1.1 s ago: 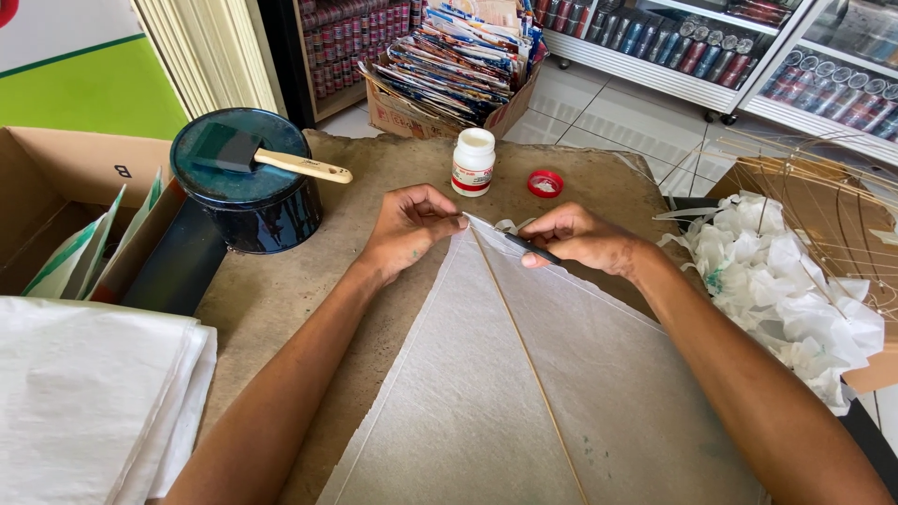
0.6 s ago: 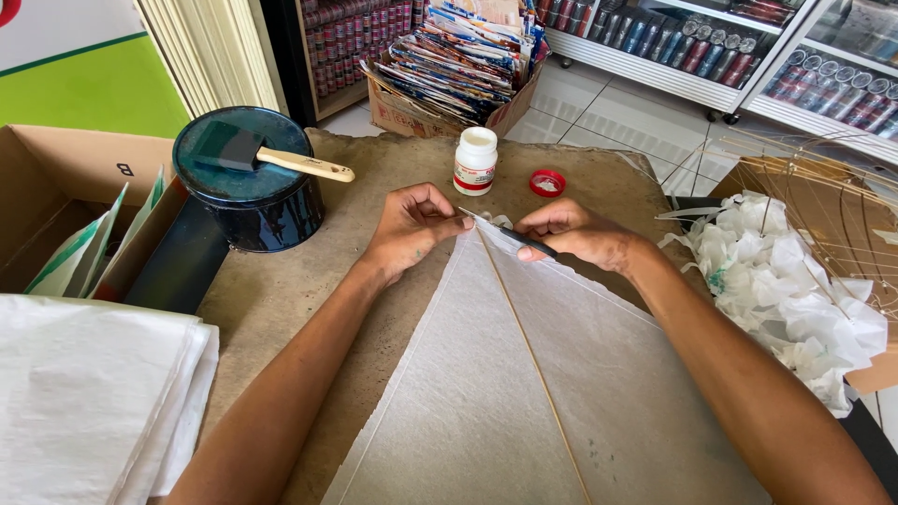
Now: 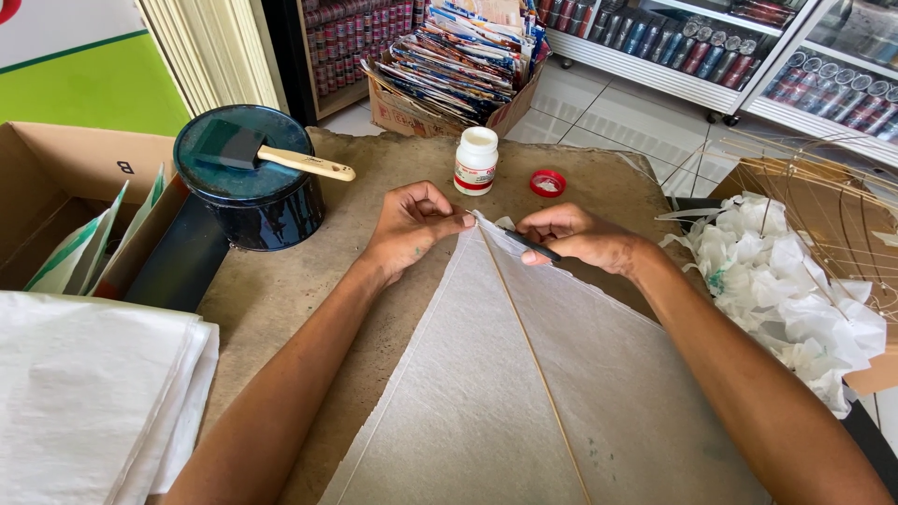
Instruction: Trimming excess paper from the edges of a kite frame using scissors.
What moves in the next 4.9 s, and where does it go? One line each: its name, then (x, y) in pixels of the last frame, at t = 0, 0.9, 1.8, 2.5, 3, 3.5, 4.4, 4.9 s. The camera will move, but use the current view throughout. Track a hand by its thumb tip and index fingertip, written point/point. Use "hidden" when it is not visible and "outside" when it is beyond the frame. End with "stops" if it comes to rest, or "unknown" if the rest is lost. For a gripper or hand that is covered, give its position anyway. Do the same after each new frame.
black and orange scissors: (519, 240) (518, 237) (515, 216) (603, 236) (656, 254) (649, 297) (685, 305) (685, 305)
white paper kite with bamboo frame: (533, 383) (537, 385) (538, 386) (528, 405) (528, 413) (532, 399) stops
thin white paper strip: hidden hidden (505, 208) (561, 229) (565, 235) (580, 246) (700, 266) (707, 276)
left hand: (472, 221)/(452, 212) (477, 224)/(448, 215) (473, 219)/(445, 214) (452, 236)/(443, 221) (479, 245)/(472, 228) (557, 194)/(573, 194) (721, 267)/(710, 240) (715, 267)/(713, 252)
right hand: (522, 263)/(512, 247) (516, 261)/(510, 249) (517, 241)/(508, 227) (602, 261)/(606, 235) (648, 285)/(654, 257) (651, 318)/(645, 289) (690, 285)/(698, 255) (747, 287)/(746, 277)

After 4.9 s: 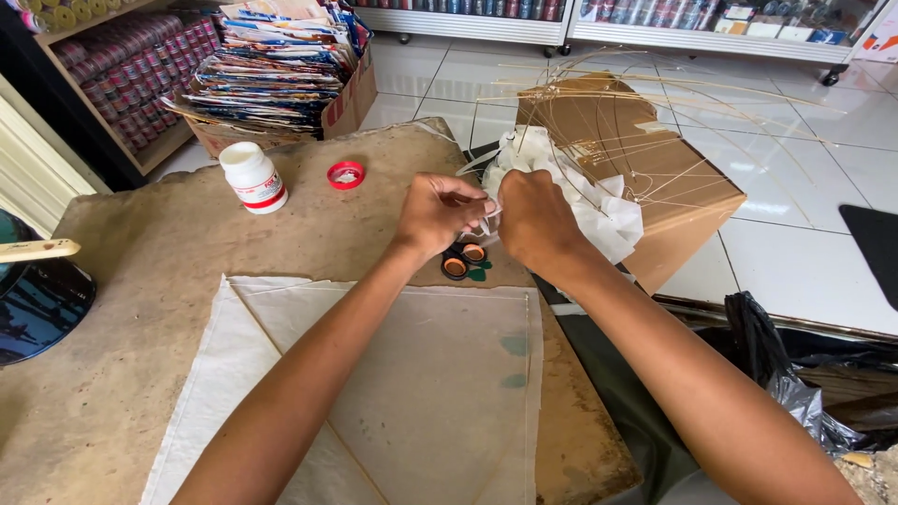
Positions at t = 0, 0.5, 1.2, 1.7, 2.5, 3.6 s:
thin white paper strip: (487, 220) (505, 235) (509, 240) (506, 237) (502, 234) hidden
left hand: (494, 208)/(490, 195) (506, 219)/(512, 201) (492, 234)/(501, 222) (529, 233)/(523, 224) (500, 225)/(501, 201) (452, 210)/(459, 192)
right hand: (516, 219)/(515, 209) (540, 217)/(534, 205) (542, 228)/(533, 226) (541, 235)/(534, 233) (532, 240)/(526, 234) (529, 245)/(527, 236)

